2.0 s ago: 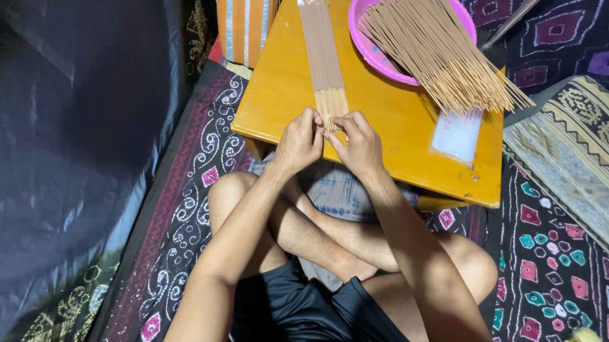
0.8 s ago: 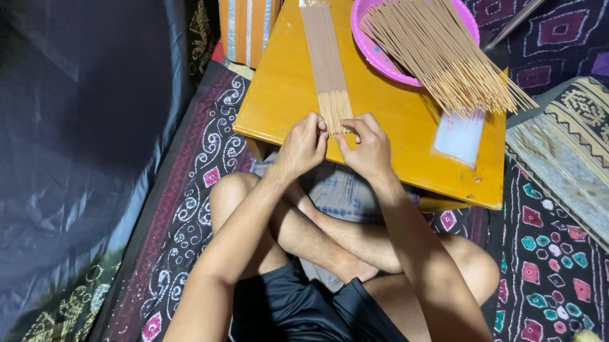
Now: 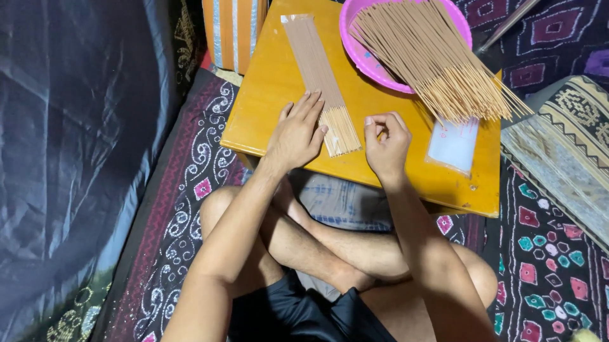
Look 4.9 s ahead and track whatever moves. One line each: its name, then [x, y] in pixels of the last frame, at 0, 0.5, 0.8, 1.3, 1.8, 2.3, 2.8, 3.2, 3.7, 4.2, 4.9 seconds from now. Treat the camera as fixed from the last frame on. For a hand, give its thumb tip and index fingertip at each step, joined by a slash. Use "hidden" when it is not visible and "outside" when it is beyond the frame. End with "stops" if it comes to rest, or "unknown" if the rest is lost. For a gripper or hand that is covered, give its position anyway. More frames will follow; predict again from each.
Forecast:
single incense stick: hidden hidden hidden [381, 86] [282, 113] [311, 133] [327, 159] [348, 187] [370, 224] [372, 236] [372, 236]
left hand: [325, 128]/[323, 101] [369, 130]/[373, 113] [371, 137]/[375, 124] [341, 149]/[347, 139] [306, 128]/[308, 118] [312, 134]/[305, 118] [316, 136]/[316, 122] [302, 128]/[299, 113] [325, 138]/[310, 114] [313, 146]/[317, 126] [316, 150]/[325, 140]
right hand: [372, 119]/[370, 123] [422, 113]/[432, 109] [425, 112]/[431, 114] [404, 132]/[406, 132] [348, 171]/[346, 167] [343, 169]/[337, 162] [332, 166]/[330, 151] [342, 183]/[337, 176] [341, 175]/[337, 168] [349, 191]/[349, 187] [349, 190]/[348, 187]

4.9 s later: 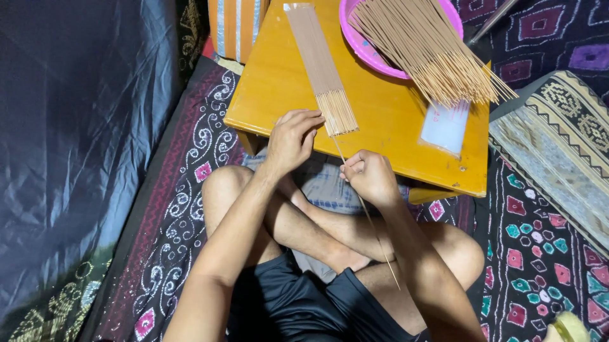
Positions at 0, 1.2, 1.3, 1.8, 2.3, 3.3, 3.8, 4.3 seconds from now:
single incense stick: [366, 213] [355, 200] [350, 201] [351, 191] [350, 189] [362, 186] [354, 181] [356, 180]
left hand: [314, 131]/[324, 122] [334, 137]/[326, 146] [335, 136]/[328, 145] [327, 131]/[319, 124] [326, 132]/[323, 118] [327, 133]/[324, 121] stops
right hand: [345, 169]/[345, 168] [338, 152]/[336, 146] [338, 159]/[340, 151] [339, 155]/[339, 149] [340, 154]/[346, 146] [346, 151]/[346, 149] [342, 145]/[342, 143] [342, 143]/[342, 141]

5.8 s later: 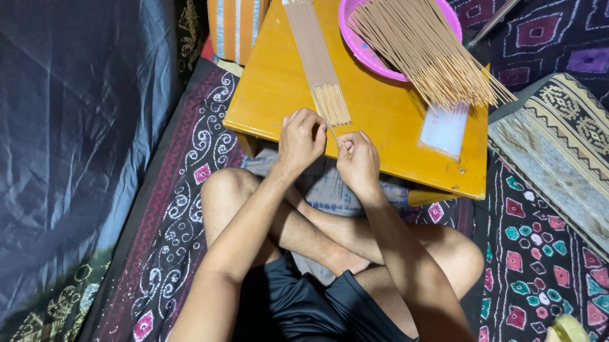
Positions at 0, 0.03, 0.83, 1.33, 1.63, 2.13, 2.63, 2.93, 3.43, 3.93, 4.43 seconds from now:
single incense stick: [361, 182] [360, 182] [349, 181] [351, 181] [351, 179] [350, 178] [347, 170] [344, 168] stops
right hand: [342, 146]/[341, 143] [342, 145]/[341, 142] [339, 146]/[338, 144] [338, 145]/[337, 143] [339, 144]/[336, 141] [337, 143]/[337, 140] [331, 131]/[329, 131] [333, 135]/[330, 131] [331, 133]/[328, 130] stops

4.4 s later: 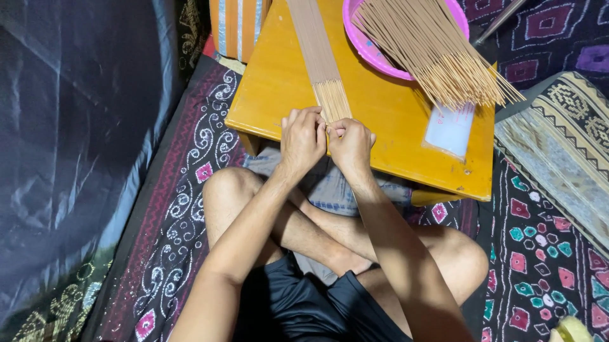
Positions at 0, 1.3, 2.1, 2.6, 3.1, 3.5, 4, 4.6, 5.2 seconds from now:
single incense stick: [345, 166] [332, 159] [329, 152] [331, 151] [330, 151] [323, 152] [320, 151] stops
left hand: [323, 125]/[320, 127] [317, 123]/[317, 124] [318, 124]/[317, 124] [326, 126]/[321, 114] [334, 154]/[324, 168] [328, 159]/[325, 171] [324, 157]/[324, 168] [325, 155]/[325, 164] [322, 152]/[321, 162]
right hand: [330, 131]/[331, 131] [326, 141]/[329, 144] [329, 161]/[333, 163] [328, 159]/[331, 162] [341, 130]/[346, 120] [331, 124]/[333, 117] [324, 125]/[326, 115] [323, 125]/[324, 113] [320, 122]/[322, 112]

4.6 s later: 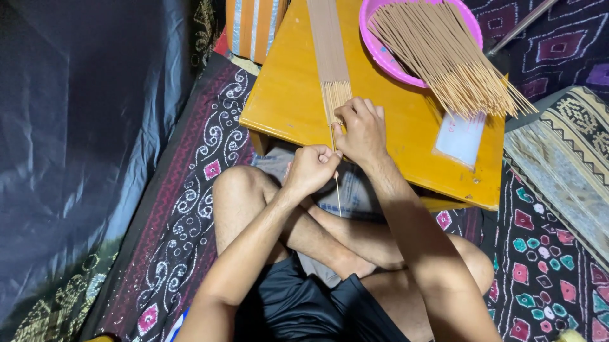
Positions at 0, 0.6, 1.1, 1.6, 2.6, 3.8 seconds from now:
clear plastic packet of incense sticks: [331, 60] [330, 59] [329, 58] [330, 60] [332, 63] [334, 75]
single incense stick: [334, 152] [331, 150] [329, 148] [329, 151] [326, 148] [325, 134]
left hand: [338, 157]/[338, 166] [335, 154]/[333, 163] [333, 151]/[332, 162] [329, 154]/[336, 169] [327, 151]/[334, 166] [329, 156]/[337, 171]
right hand: [336, 127]/[338, 115] [333, 124]/[336, 114] [331, 119]/[333, 114] [329, 117]/[331, 114] [331, 120]/[334, 120] [336, 131]/[336, 130]

